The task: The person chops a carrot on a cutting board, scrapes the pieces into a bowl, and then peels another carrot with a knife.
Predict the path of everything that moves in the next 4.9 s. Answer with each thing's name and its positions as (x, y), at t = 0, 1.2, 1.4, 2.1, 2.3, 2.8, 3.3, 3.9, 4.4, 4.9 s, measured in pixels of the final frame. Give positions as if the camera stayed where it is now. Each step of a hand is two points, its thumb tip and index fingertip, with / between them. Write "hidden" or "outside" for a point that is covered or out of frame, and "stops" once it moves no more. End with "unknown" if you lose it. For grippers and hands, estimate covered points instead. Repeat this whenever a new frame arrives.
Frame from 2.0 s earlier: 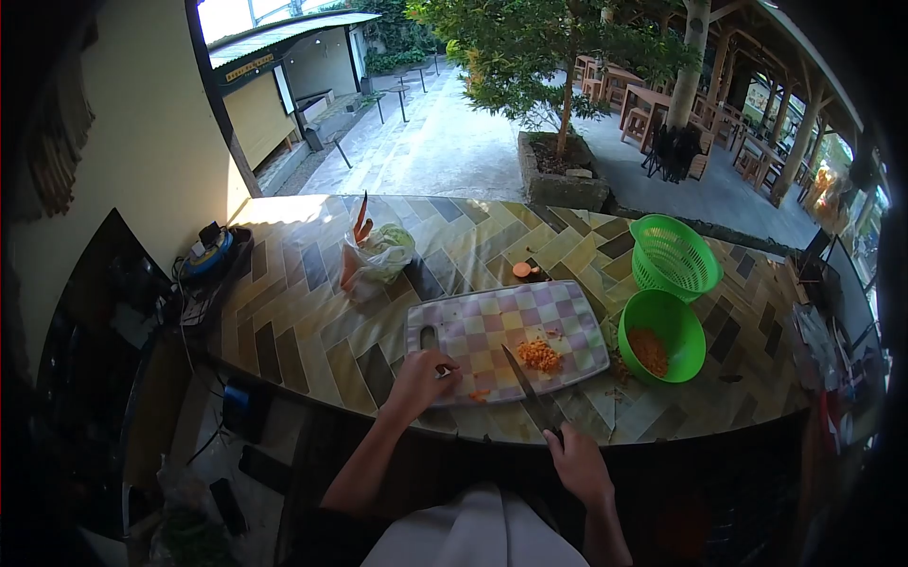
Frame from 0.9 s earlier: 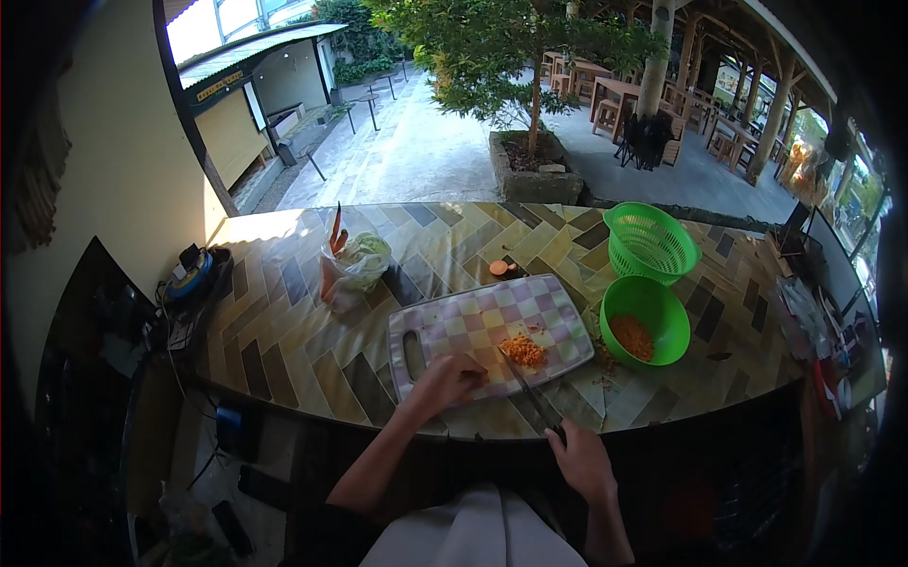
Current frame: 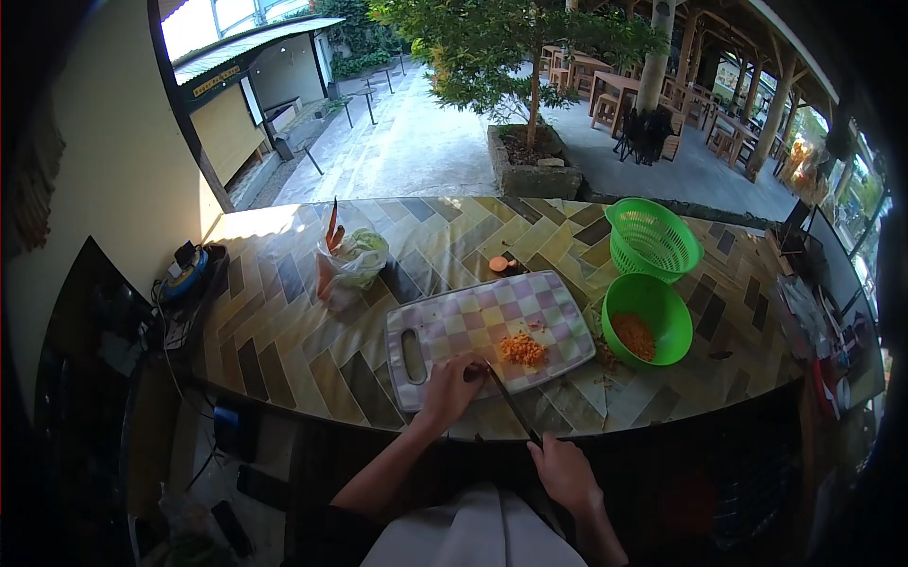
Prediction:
kitchen knife: (519, 415) (533, 400) (531, 399) (515, 401) (515, 407) (520, 404) (521, 409) (520, 411) stops
small carrot piece: hidden hidden hidden (461, 392) (462, 391) (467, 373) (476, 375) stops
left hand: (484, 373)/(483, 363) (480, 372)/(482, 364) (488, 362)/(491, 349) (460, 398)/(466, 388) (462, 395)/(470, 389) (460, 373)/(468, 363) (466, 385)/(477, 376) (478, 373)/(484, 363) stops

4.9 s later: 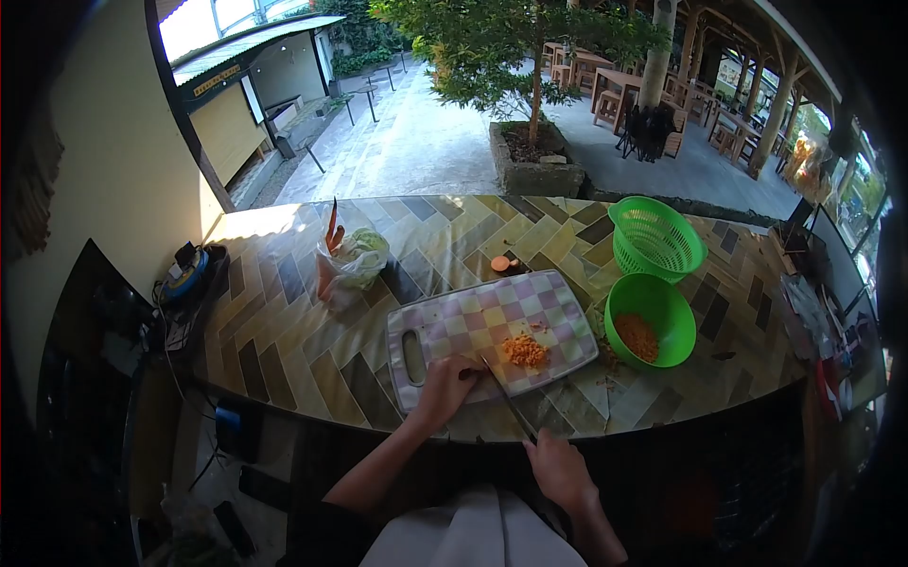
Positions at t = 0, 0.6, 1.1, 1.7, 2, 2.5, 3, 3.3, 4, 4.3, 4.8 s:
kitchen knife: (515, 411) (510, 405) (523, 397) (529, 392) (508, 404) (500, 412) (497, 416) (493, 421) (485, 415) stops
small carrot piece: hidden hidden hidden (433, 398) (437, 393) (452, 393) (458, 385) stops
left hand: (475, 376)/(481, 366) (473, 371)/(479, 365) (484, 382)/(492, 367) (431, 401)/(439, 392) (438, 393)/(442, 389) (447, 399)/(455, 391) (455, 392)/(463, 381) (456, 389)/(450, 377) (453, 391)/(452, 384) stops
right hand: (525, 442)/(543, 449) (522, 439)/(538, 445) (533, 426)/(548, 433) (539, 424)/(555, 431) (523, 437)/(538, 441) (519, 445)/(537, 451) (516, 449)/(532, 452) (509, 453)/(524, 454) (501, 448)/(516, 453) stops

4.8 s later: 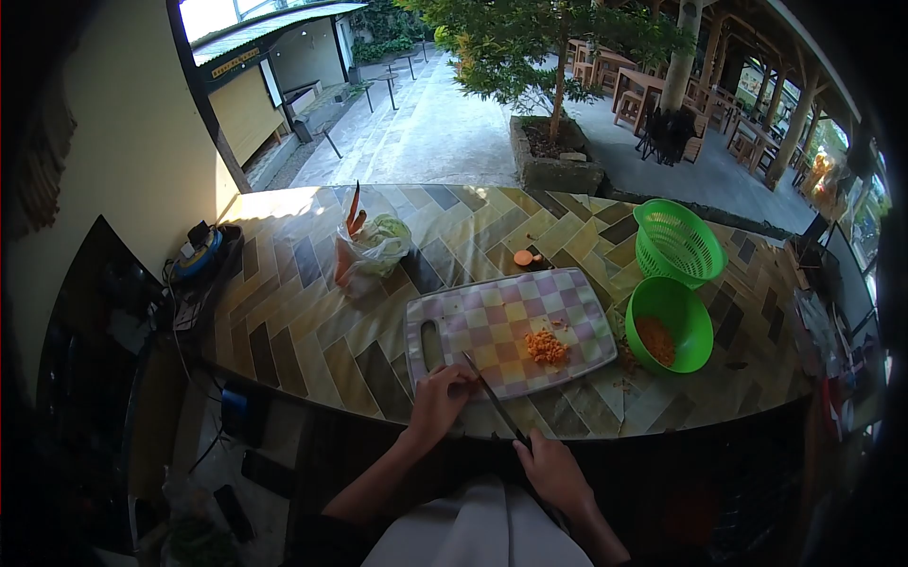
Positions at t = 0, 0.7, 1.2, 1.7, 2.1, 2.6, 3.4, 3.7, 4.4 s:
kitchen knife: (501, 408) (510, 402) (512, 406) (514, 412) (515, 411) (512, 411) (542, 397) (513, 407) (559, 390)
small carrot piece: (475, 381) (482, 379) (481, 380) (481, 383) (483, 380) (482, 380) (502, 373) hidden hidden
left hand: (467, 389)/(470, 378) (476, 386)/(476, 373) (474, 385)/(481, 378) (477, 391)/(483, 382) (480, 386)/(482, 376) (478, 386)/(482, 375) (494, 376)/(497, 366) (465, 349)/(471, 338) (528, 350)/(515, 316)
right hand: (516, 444)/(532, 448) (525, 442)/(537, 444) (529, 446)/(541, 447) (531, 450)/(544, 453) (532, 449)/(544, 450) (529, 450)/(542, 453) (550, 433)/(564, 440) (528, 438)/(543, 446) (570, 430)/(586, 424)

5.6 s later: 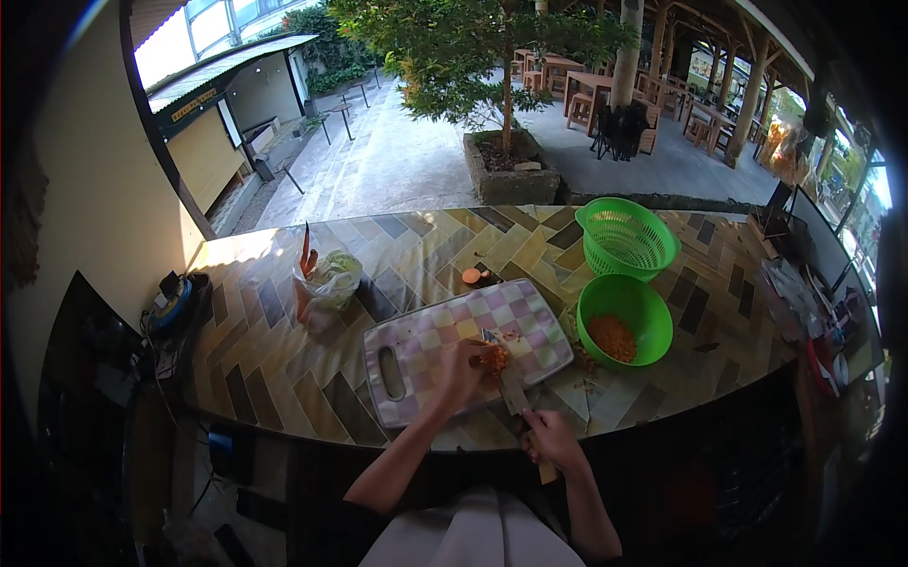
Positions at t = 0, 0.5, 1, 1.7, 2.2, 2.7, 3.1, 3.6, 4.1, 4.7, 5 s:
kitchen knife: (515, 393) (521, 380) (627, 349) (659, 336) (660, 332) (580, 362) (550, 369) (539, 369) (540, 376) (522, 376) (525, 373)
heap of diced carrot: (494, 357) (497, 340) (608, 311) (611, 337) stops
left hand: (488, 365)/(493, 347) (493, 347)/(496, 324) (603, 313)/(608, 290) (636, 343)/(640, 331) (638, 346)/(642, 337) (515, 333)/(512, 314) (476, 346)/(478, 336) (475, 354)/(479, 343) (466, 377)/(467, 366) (487, 372)/(483, 357) (487, 390)/(488, 381)
right hand: (524, 410)/(520, 431) (532, 394)/(528, 416) (636, 375)/(628, 397) (670, 366)/(674, 382) (670, 359)/(673, 380) (608, 385)/(604, 407) (573, 389)/(583, 394) (559, 390)/(570, 389) (565, 393)/(577, 393) (538, 401)/(549, 410) (538, 395)/(552, 403)

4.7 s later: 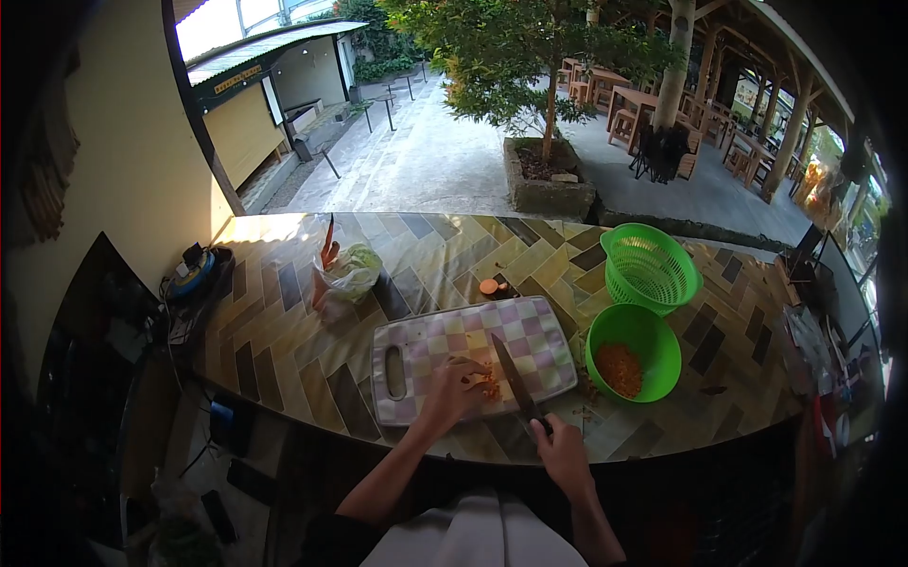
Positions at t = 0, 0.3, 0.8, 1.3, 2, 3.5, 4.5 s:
kitchen knife: (522, 395) (525, 392) (510, 390) (512, 392) (668, 362) (528, 371) (540, 392)
left hand: (487, 386)/(486, 371) (486, 403)/(488, 395) (473, 391)/(479, 368) (490, 374)/(493, 361) (640, 336)/(643, 318) (442, 347)/(438, 336) (444, 388)/(451, 378)
right hand: (534, 422)/(543, 432) (534, 417)/(548, 426) (521, 412)/(528, 426) (519, 407)/(517, 425) (672, 390)/(670, 406) (543, 394)/(556, 389) (560, 414)/(571, 411)

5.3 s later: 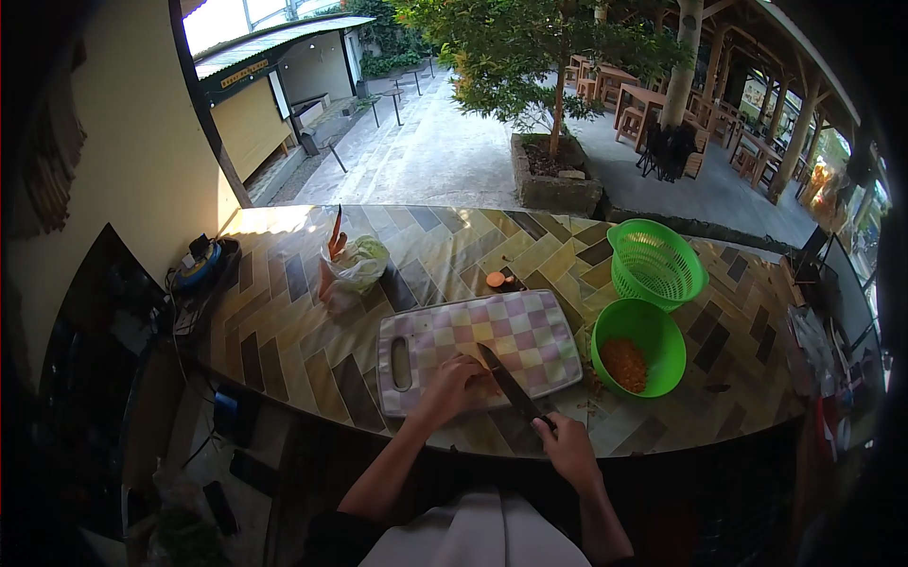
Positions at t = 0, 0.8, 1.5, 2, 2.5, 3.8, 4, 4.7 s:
kitchen knife: (519, 397) (521, 405) (506, 393) (503, 396) (508, 385) (516, 377) (551, 361) (667, 348)
left hand: (483, 382)/(489, 373) (452, 351)/(456, 341) (445, 353)/(448, 341) (441, 346)/(442, 335) (445, 347)/(446, 335) (499, 376)/(506, 364) (534, 357)/(542, 348) (649, 367)/(658, 354)
right hand: (536, 421)/(544, 430) (555, 422)/(560, 406) (532, 410)/(539, 395) (529, 415)/(539, 398) (533, 402)/(546, 390) (527, 396)/(524, 410) (565, 386)/(558, 399) (675, 376)/(669, 388)

